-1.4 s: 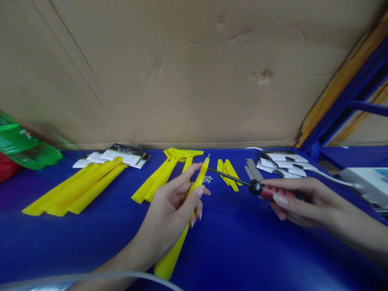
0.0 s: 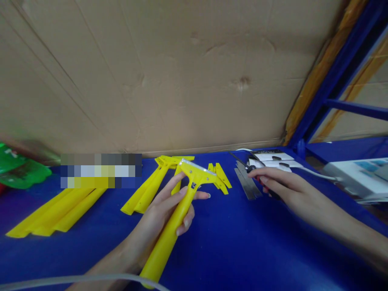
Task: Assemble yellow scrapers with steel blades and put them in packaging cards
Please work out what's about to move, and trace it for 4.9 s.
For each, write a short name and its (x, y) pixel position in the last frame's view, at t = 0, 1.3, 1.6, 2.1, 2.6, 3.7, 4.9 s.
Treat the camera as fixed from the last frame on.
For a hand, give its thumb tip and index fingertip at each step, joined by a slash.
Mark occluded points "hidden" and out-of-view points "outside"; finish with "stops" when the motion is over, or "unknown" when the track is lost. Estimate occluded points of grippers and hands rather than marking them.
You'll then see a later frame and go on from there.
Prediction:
yellow scraper with fitted blade: (178, 217) (238, 202) (235, 204) (219, 209) (198, 199) (196, 176) (221, 229)
red and black screwdriver: (262, 180) (262, 205) stops
black and white packaging card: (270, 158) (270, 158) (271, 159) (269, 155) (267, 141) (221, 191) (223, 162)
left hand: (191, 184)/(185, 169) (262, 174)/(245, 160) (258, 176)/(242, 162) (245, 176)/(229, 162) (211, 161)/(217, 168) (188, 162)/(188, 162) (202, 168)/(224, 170)
right hand: (256, 175)/(247, 175) (276, 161)/(273, 156) (281, 164)/(280, 164) (276, 161)/(283, 160) (280, 153)/(281, 133) (235, 190)/(242, 192) (238, 168)/(254, 175)

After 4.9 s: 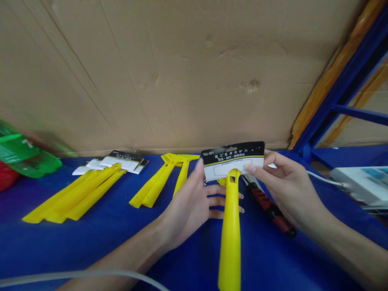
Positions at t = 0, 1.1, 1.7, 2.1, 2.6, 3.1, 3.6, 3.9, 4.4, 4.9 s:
yellow scraper with fitted blade: (231, 222) (212, 201) (193, 191) (164, 173) (106, 180) (108, 185) (109, 187) (103, 195) stops
black and white packaging card: (233, 160) (249, 168) (228, 170) (196, 154) (129, 154) (127, 163) stops
left hand: (212, 165)/(231, 168) (229, 193)/(228, 175) (206, 193)/(210, 175) (169, 174)/(178, 161) (99, 180)/(107, 167) (108, 181)/(114, 175) (111, 180)/(121, 172) (125, 178)/(132, 174) (178, 177)/(180, 177) (190, 179)/(189, 168)
right hand: (246, 167)/(262, 175) (272, 178)/(249, 147) (221, 167)/(219, 164) (187, 150)/(188, 149) (129, 152)/(129, 150) (132, 158)/(132, 158) (140, 155)/(135, 158) (156, 157)/(153, 160) (204, 164)/(199, 166) (231, 161)/(227, 161)

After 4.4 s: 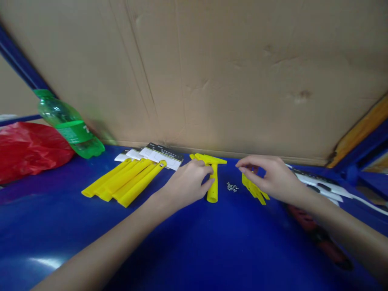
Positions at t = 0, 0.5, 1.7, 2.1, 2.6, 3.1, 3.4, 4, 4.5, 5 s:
yellow scraper handle: (213, 181) (217, 178) (247, 192) (233, 199) (248, 197) (242, 195) (242, 196) (237, 197) (226, 200) (223, 198)
steel blade: hidden hidden hidden hidden hidden hidden (292, 189) (297, 182) (277, 176) (267, 179)
left hand: (211, 178)/(211, 178) (221, 181)/(219, 171) (244, 203)/(247, 181) (251, 203)/(243, 188) (264, 197)/(255, 185) (259, 194)/(248, 183) (258, 196)/(248, 184) (254, 199)/(244, 184) (243, 201)/(235, 187) (239, 199)/(231, 184)
right hand: (242, 169)/(235, 170) (271, 171)/(266, 170) (275, 179)/(267, 179) (272, 183)/(276, 194) (298, 190)/(300, 190) (292, 193)/(293, 191) (292, 194)/(294, 189) (299, 188)/(289, 176) (270, 183)/(283, 180) (262, 182)/(257, 170)

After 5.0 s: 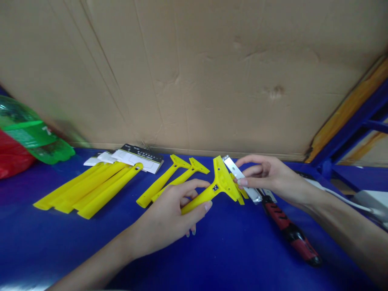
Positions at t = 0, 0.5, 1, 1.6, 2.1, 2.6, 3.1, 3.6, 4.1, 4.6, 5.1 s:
steel blade: (242, 179) (240, 186) (235, 184) (238, 188) (237, 190) (237, 193) (237, 195) (234, 192) (236, 195) (226, 191) (226, 197)
left hand: (212, 202)/(209, 186) (213, 203)/(214, 189) (215, 202)/(215, 187) (213, 210)/(217, 192) (214, 207)/(218, 192) (201, 210)/(228, 204) (191, 208)/(233, 211) (191, 208)/(231, 207) (195, 207)/(231, 205) (187, 204)/(223, 201) (187, 209)/(223, 205)
right hand: (235, 183)/(233, 170) (231, 193)/(245, 187) (224, 189)/(239, 187) (227, 197)/(237, 189) (227, 200)/(234, 193) (224, 198)/(231, 198) (226, 203)/(230, 197) (227, 200)/(235, 196) (226, 203)/(239, 195) (248, 172)/(244, 171) (245, 188)/(238, 180)

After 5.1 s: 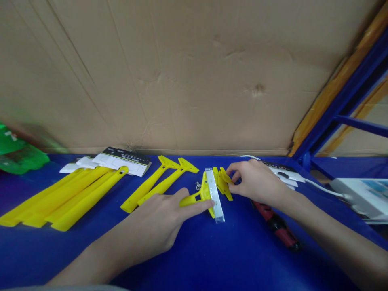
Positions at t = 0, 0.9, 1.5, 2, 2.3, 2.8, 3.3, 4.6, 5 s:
yellow scraper handle: (184, 202) (184, 202) (182, 199) (185, 203) (185, 202) (184, 202) (185, 203) (159, 192) (166, 200)
steel blade: (215, 195) (214, 195) (212, 190) (218, 202) (218, 202) (219, 191) (221, 193) (191, 187) (199, 195)
yellow clamp plate: (228, 179) (226, 169) (226, 193) (215, 186) (212, 186) (211, 191) (213, 193) (184, 186) (191, 194)
left hand: (176, 210)/(211, 203) (178, 209)/(214, 203) (176, 207)/(211, 197) (178, 209)/(215, 203) (175, 209)/(214, 203) (171, 208)/(210, 200) (175, 207)/(207, 199) (157, 200)/(184, 189) (161, 209)/(190, 200)
right hand: (233, 184)/(226, 177) (223, 171)/(234, 168) (220, 192)/(218, 187) (209, 190)/(220, 184) (205, 188)/(215, 185) (206, 193)/(217, 188) (204, 194)/(217, 197) (215, 189)/(197, 183) (218, 187)/(207, 189)

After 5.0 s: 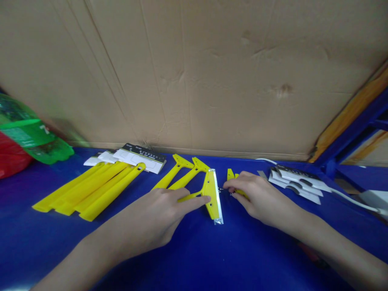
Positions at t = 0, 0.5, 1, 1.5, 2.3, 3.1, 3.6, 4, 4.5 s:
yellow scraper handle: (184, 199) (196, 206) (200, 209) (192, 201) (176, 188) (174, 186) (188, 196) (193, 198) (194, 197)
steel blade: (217, 196) (230, 201) (235, 202) (227, 197) (207, 182) (206, 182) (222, 190) (229, 190) (229, 190)
yellow clamp plate: (210, 195) (222, 199) (228, 202) (220, 195) (202, 182) (200, 181) (216, 189) (221, 189) (221, 190)
small silver screw: (222, 190) (228, 183) (226, 188) (217, 182) (200, 170) (199, 170) (213, 177) (218, 177) (217, 177)
small silver screw: hidden hidden hidden hidden hidden (220, 211) (224, 195) (222, 201) (223, 201)
left hand: (179, 208)/(208, 200) (187, 213)/(220, 207) (187, 214)/(223, 208) (187, 208)/(217, 202) (176, 196)/(200, 188) (176, 197)/(197, 188) (192, 205)/(214, 196) stops
right hand: (234, 190)/(223, 190) (231, 181)/(238, 184) (227, 185)/(231, 174) (232, 168)/(234, 166) (229, 200)/(216, 202) (224, 210)/(219, 215) (228, 193)/(238, 197) (223, 196)/(232, 186) (222, 199)/(219, 170)

